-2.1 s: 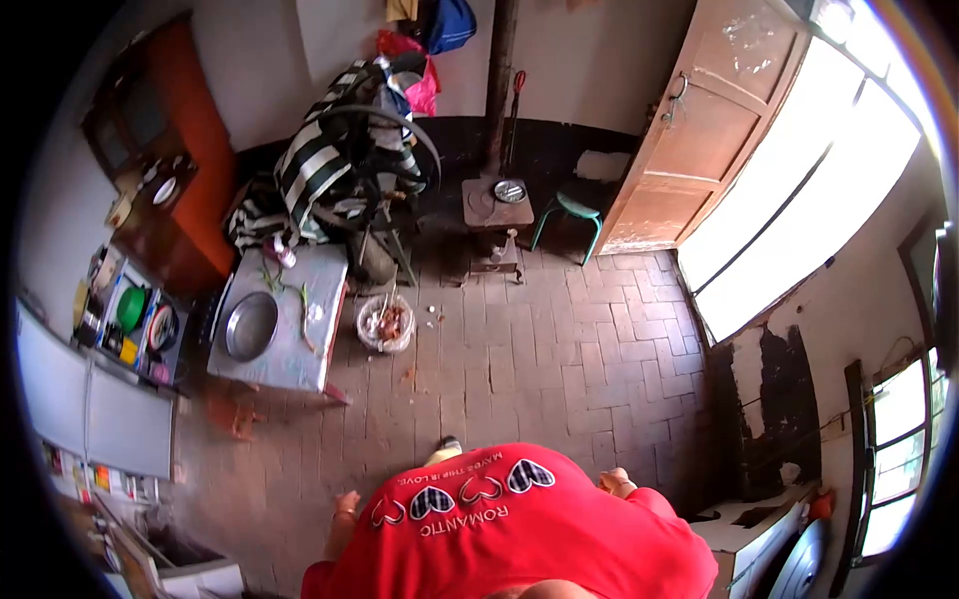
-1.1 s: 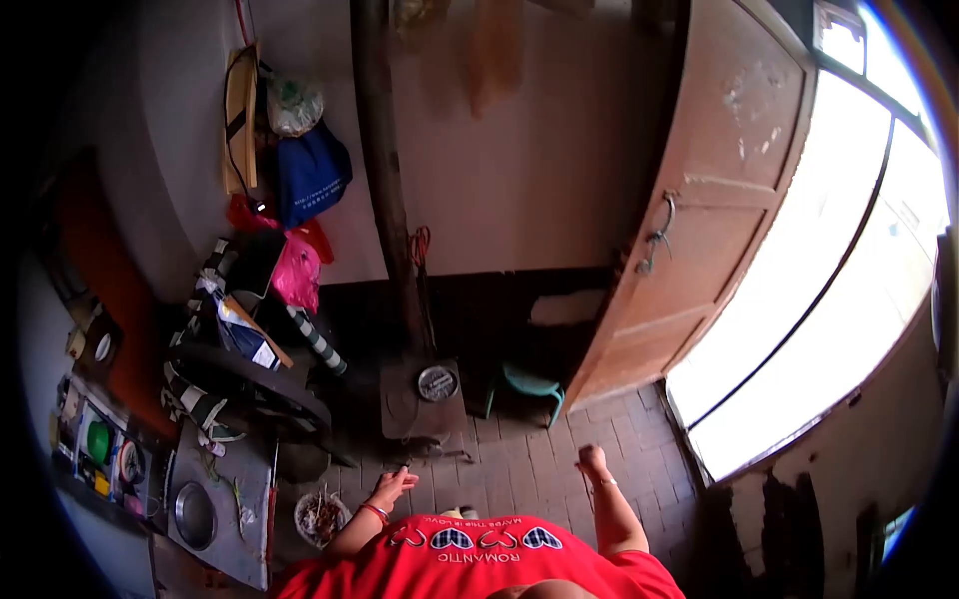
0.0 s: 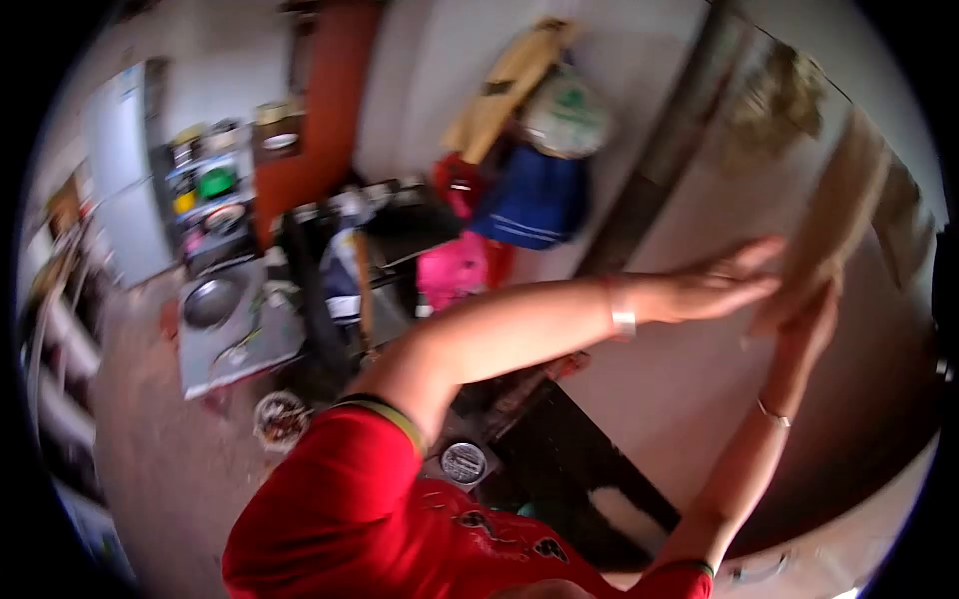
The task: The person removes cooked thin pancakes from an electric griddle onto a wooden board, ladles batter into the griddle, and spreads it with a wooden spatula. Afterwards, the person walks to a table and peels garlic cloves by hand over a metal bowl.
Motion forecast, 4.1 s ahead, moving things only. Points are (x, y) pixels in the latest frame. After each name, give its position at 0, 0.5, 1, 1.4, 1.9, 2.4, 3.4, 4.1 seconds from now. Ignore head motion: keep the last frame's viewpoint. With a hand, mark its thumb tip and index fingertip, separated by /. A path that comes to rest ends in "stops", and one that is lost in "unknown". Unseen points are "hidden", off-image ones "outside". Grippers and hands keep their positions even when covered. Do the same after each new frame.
beige cloth towel: (827, 225) (848, 217) (805, 227) (810, 271) hidden hidden hidden hidden
left hand: (771, 285)/(776, 245) (828, 232)/(834, 253) (832, 270)/(824, 253) (830, 349)/(838, 301) (318, 517)/(320, 498) (164, 525)/(163, 519) (62, 427)/(66, 432) unknown
right hand: (836, 282)/(820, 262) (810, 257)/(829, 241) (794, 271)/(809, 262) (762, 310)/(778, 299) (416, 453)/(420, 439) (283, 462)/(288, 462) (106, 362)/(110, 365) (85, 303)/(87, 305)

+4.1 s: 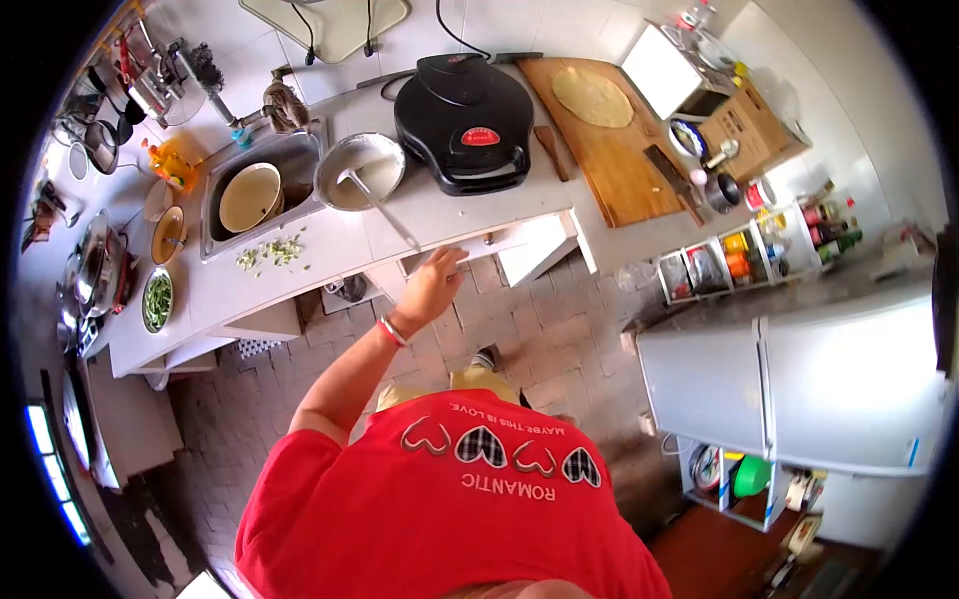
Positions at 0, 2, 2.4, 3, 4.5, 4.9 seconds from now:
black electric griddle lid: (463, 117) hidden (471, 14) stops
thin round pancake: hidden (462, 131) (462, 131) (462, 126) (445, 111) (447, 113)

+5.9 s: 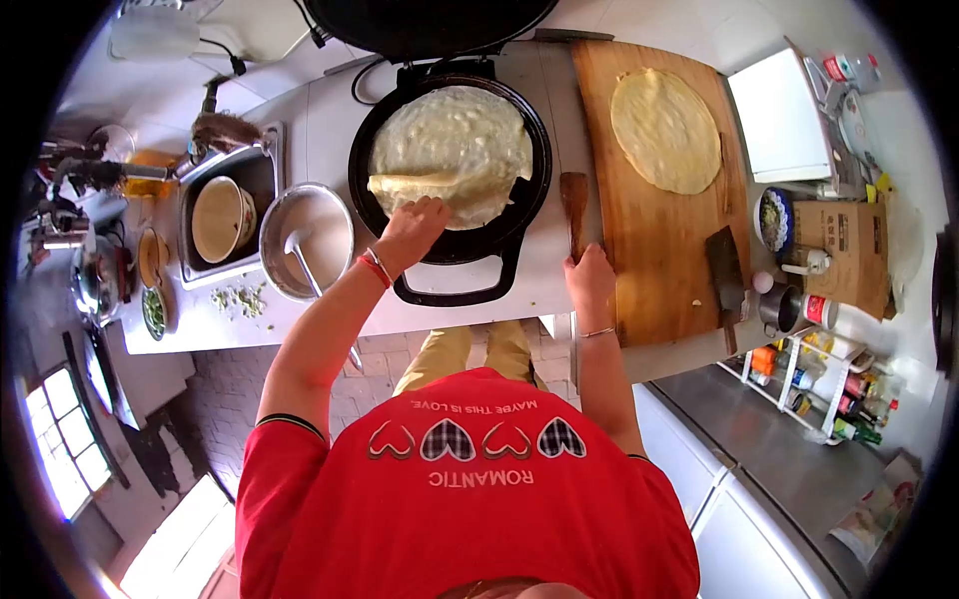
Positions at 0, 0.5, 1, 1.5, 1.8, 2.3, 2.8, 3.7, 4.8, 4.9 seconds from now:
thin round pancake: (450, 157) (452, 140) (425, 142) (442, 125) (579, 168) (697, 134) (696, 133) (684, 124) (682, 134) (681, 133)
wooden spatula: (574, 219) (506, 252) (485, 172) (528, 193) (637, 215) (680, 224) (665, 253) (660, 259) stops
left hand: (435, 224)/(439, 217) (435, 178)/(438, 173) (410, 199)/(414, 194) (432, 188)/(457, 165) (513, 173)/(540, 172) (627, 176)/(632, 180) (630, 140)/(631, 137) (657, 126)/(656, 122) (636, 104)/(625, 96) (634, 105)/(621, 96)
right hand: (571, 257)/(589, 256) (521, 285)/(514, 295) (486, 175)/(482, 177) (552, 211)/(534, 206) (673, 232)/(662, 237) (695, 255)/(689, 264) (693, 281)/(700, 275) (678, 80)/(679, 80) (656, 90)/(653, 84) (657, 91)/(655, 85)

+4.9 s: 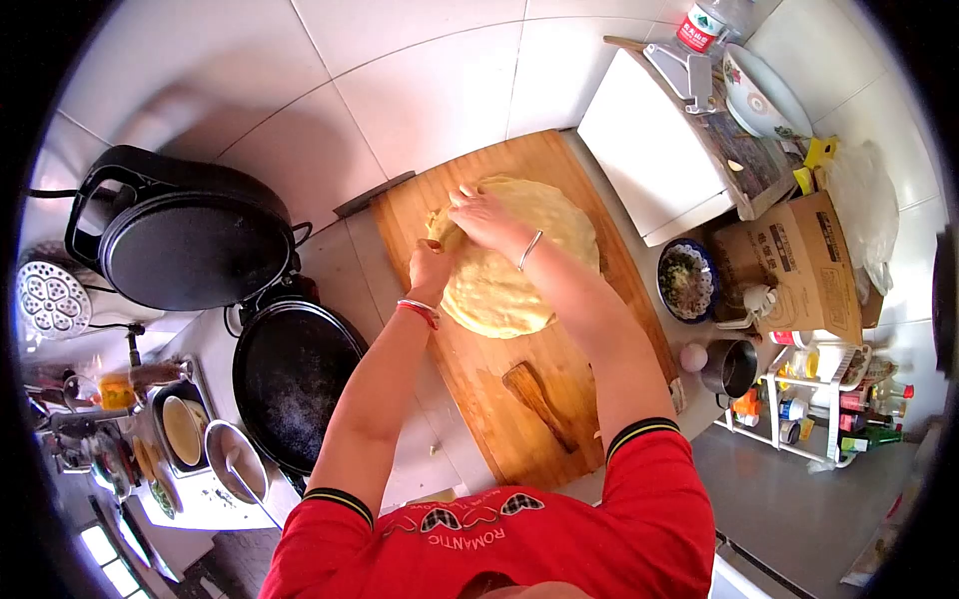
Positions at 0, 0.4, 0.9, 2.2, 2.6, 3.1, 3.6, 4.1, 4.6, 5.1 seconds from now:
glass oil dispenser with white lid: (752, 302) (752, 302) (752, 302) (752, 302) (752, 302) (752, 302) (752, 302) (755, 296) (765, 342) (385, 492)
left hand: (449, 251)/(437, 245) (454, 249)/(450, 245) (429, 298)/(426, 288) (495, 403)/(487, 401) (489, 455)/(480, 454) (479, 461)/(477, 460) (469, 477)/(473, 474) (423, 500)/(422, 498) (403, 526)/(402, 521) (349, 543)/(348, 540)
right hand: (465, 224)/(459, 218) (472, 213)/(465, 213) (555, 305)/(559, 291) (604, 340)/(602, 344) (585, 235)/(587, 239) (614, 246)/(619, 254) (718, 350)/(719, 349) (728, 313)/(728, 301) (772, 365)/(758, 370) (428, 495)/(437, 516)

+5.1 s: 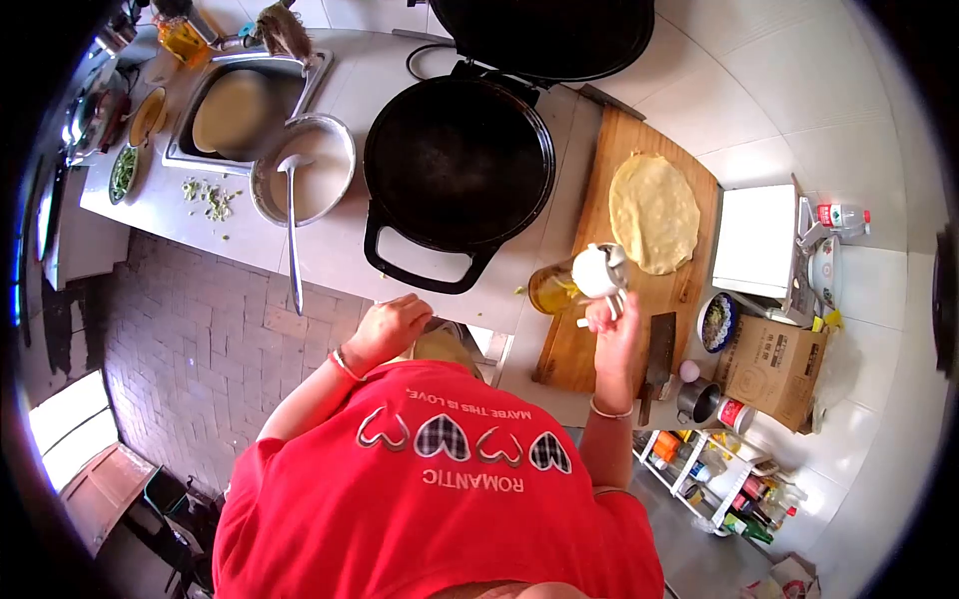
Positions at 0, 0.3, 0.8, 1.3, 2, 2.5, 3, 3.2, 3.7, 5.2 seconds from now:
glass oil dispenser with white lid: (578, 279) (518, 258) (503, 263) (527, 239) (519, 158) (460, 143) (404, 200) (411, 231) (504, 267) (598, 306)
left hand: (427, 318)/(427, 314) (372, 314)/(373, 308) (351, 312)/(353, 309) (357, 311)/(357, 309) (344, 301)/(346, 297) (329, 306)/(333, 303) (323, 314)/(327, 312) (329, 318)/(332, 316) (359, 324)/(362, 321) (373, 328)/(378, 325)
right hand: (639, 296)/(612, 321) (567, 265)/(549, 295) (540, 268)/(528, 294) (565, 241)/(550, 266) (560, 151)/(555, 184) (506, 130)/(510, 164) (457, 180)/(465, 214) (468, 209)/(474, 243) (547, 255)/(545, 286) (610, 308)/(590, 325)

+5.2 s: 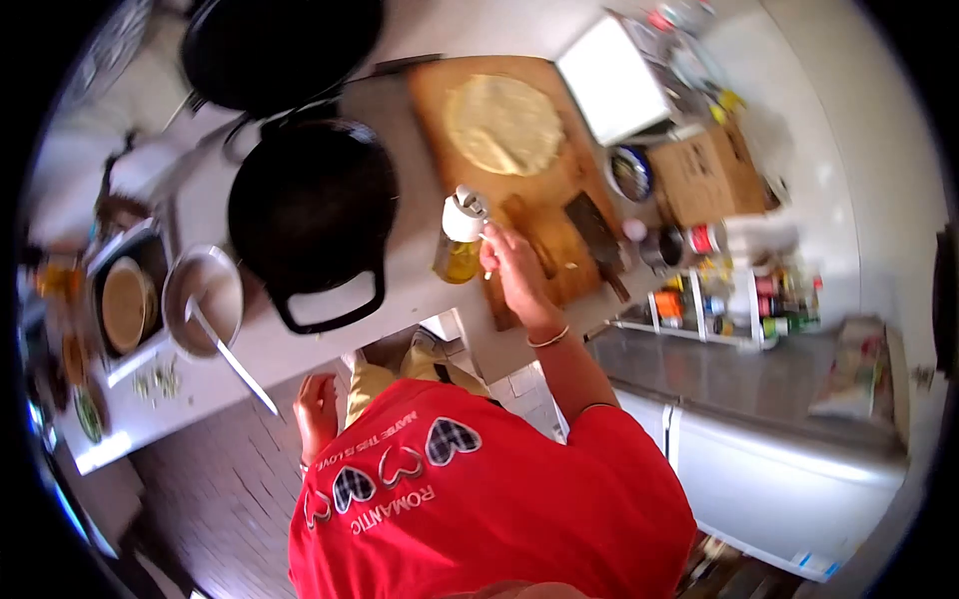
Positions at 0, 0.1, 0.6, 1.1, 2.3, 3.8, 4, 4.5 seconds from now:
glass oil dispenser with white lid: (462, 234) (520, 237) (683, 222) (691, 199) (652, 222) stops
long metal ladle: (229, 356) (229, 356) (229, 356) (229, 356) (229, 356) (236, 323) (238, 336) (211, 262)
left hand: (329, 382)/(332, 377) (337, 378)/(340, 373) (379, 335)/(380, 332) (364, 356)/(362, 356) (208, 371)/(210, 360) (205, 360)/(202, 337) (210, 358)/(205, 334) (205, 350)/(209, 328)
right hand: (491, 227)/(487, 253) (537, 239)/(531, 256) (680, 237)/(671, 242) (678, 204)/(676, 203) (279, 373)/(270, 359) (253, 338)/(263, 346) (243, 346)/(251, 356) (235, 297)/(224, 281)

